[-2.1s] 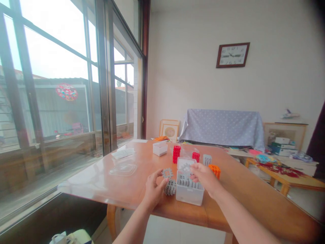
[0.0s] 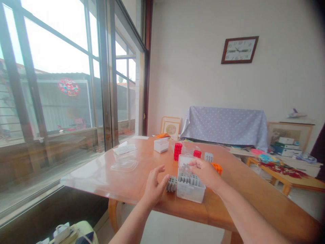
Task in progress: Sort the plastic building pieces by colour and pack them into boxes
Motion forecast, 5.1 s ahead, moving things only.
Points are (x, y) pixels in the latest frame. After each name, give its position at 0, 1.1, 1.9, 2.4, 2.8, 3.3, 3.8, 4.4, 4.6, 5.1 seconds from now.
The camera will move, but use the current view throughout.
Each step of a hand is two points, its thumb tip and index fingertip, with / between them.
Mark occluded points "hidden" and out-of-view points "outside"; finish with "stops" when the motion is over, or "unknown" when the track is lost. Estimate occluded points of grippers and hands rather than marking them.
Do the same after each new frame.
grey waffle building piece: (172, 182) (170, 181) (173, 174) (187, 172) (184, 178) (184, 179) hidden hidden hidden hidden
grey waffle building piece: hidden hidden (171, 183) (171, 183) (171, 181) (171, 182) (170, 177) (186, 169) (185, 174) (183, 178)
left hand: (168, 178)/(165, 168) (168, 190)/(169, 175) (171, 181)/(167, 163) (171, 186)/(167, 169) (171, 190)/(169, 176) (171, 189)/(169, 177) (170, 186)/(167, 173) (169, 181)/(168, 168) (165, 186)/(166, 173) (170, 192)/(170, 176)

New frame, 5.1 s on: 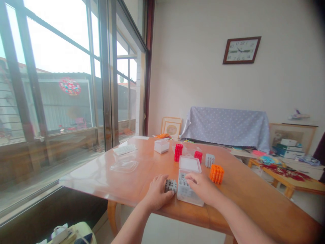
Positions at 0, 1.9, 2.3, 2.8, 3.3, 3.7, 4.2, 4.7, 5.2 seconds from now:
grey waffle building piece: (171, 184) (185, 178) (185, 178) hidden hidden hidden hidden hidden hidden
grey waffle building piece: hidden (170, 179) (170, 180) (170, 179) (169, 180) (169, 177) (186, 180) (200, 177) (197, 180)
left hand: (171, 194)/(170, 178) (170, 187)/(167, 175) (169, 188)/(166, 175) (169, 187)/(167, 174) (170, 186)/(167, 174) (170, 183)/(167, 171) (187, 190)/(186, 172) (168, 185)/(168, 175) (168, 190)/(168, 177)
right hand: (188, 181)/(185, 182) (192, 178)/(187, 180) (191, 180)/(185, 180) (196, 174)/(191, 175) (195, 181)/(191, 182) (196, 174)/(193, 175) (191, 172)/(185, 174) (203, 175)/(200, 177) (202, 179)/(198, 179)

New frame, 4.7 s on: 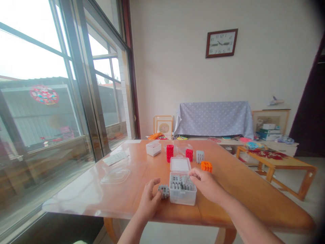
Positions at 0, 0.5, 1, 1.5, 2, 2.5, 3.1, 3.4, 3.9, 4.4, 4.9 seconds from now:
grey waffle building piece: (164, 190) (163, 190) (163, 190) (163, 189) (163, 189) (162, 185) (183, 174) (188, 182) (187, 183) stops
left hand: (160, 192)/(160, 181) (161, 197)/(160, 183) (161, 197)/(160, 183) (161, 196)/(161, 184) (160, 197)/(160, 185) (160, 190)/(155, 178) (165, 190)/(162, 174) (159, 196)/(158, 182) stops
right hand: (192, 177)/(190, 179) (191, 182)/(188, 182) (192, 186)/(190, 190) (191, 186)/(189, 193) (192, 187)/(190, 192) (192, 181)/(188, 182) (185, 175)/(183, 173) (191, 180)/(188, 178) (191, 184)/(188, 183) (192, 186)/(188, 185) (192, 188)/(188, 190)

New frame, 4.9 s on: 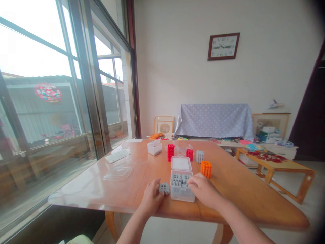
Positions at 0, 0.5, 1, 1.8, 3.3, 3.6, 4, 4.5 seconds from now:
grey waffle building piece: (164, 187) (167, 179) (184, 174) (187, 182) hidden hidden hidden hidden
grey waffle building piece: hidden (164, 188) (164, 188) (165, 188) (183, 173) (187, 179) stops
left hand: (161, 193)/(161, 181) (165, 185)/(163, 173) (169, 186)/(168, 171) (162, 195)/(162, 182) (167, 187)/(167, 171) (160, 193)/(162, 180) (161, 198)/(164, 183) (161, 196)/(163, 182)
right hand: (192, 185)/(189, 187) (188, 175)/(184, 170) (188, 174)/(186, 174) (194, 183)/(189, 186) (186, 173)/(183, 172) (192, 178)/(189, 178) (192, 180)/(190, 186) (193, 181)/(188, 186)

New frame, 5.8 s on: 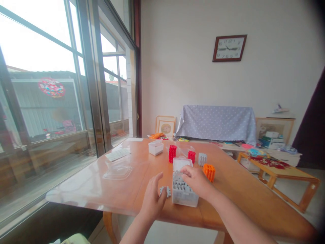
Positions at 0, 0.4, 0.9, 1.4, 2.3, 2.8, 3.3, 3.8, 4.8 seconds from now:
grey waffle building piece: (178, 176) (179, 180) (178, 183) hidden hidden hidden hidden hidden hidden
grey waffle building piece: (165, 192) (165, 192) (165, 192) (165, 192) (165, 193) (166, 193) (169, 178) (192, 176) (191, 183)
left hand: (163, 189)/(163, 175) (162, 194)/(162, 182) (162, 194)/(162, 182) (162, 194)/(163, 183) (161, 200)/(165, 184) (162, 199)/(165, 185) (166, 185)/(165, 172) (180, 189)/(183, 176) (181, 193)/(182, 185)
right hand: (183, 176)/(180, 174) (184, 179)/(180, 178) (183, 180)/(179, 180) (190, 179)/(184, 180) (194, 186)/(186, 185) (188, 186)/(184, 188) (185, 174)/(180, 173) (194, 175)/(192, 173) (195, 182)/(191, 180)

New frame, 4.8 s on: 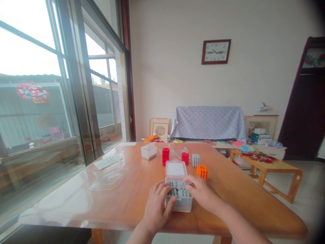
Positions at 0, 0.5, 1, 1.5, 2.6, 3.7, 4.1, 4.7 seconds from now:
left hand: (174, 199)/(175, 191) (173, 200)/(174, 190) (173, 201)/(174, 190) (173, 202)/(175, 192) (173, 204)/(162, 181) (174, 204)/(169, 184) stops
right hand: (188, 187)/(184, 185) (188, 187)/(184, 190) (185, 190)/(183, 194) (186, 193)/(181, 194) (187, 166)/(187, 164) (187, 198)/(183, 190) stops

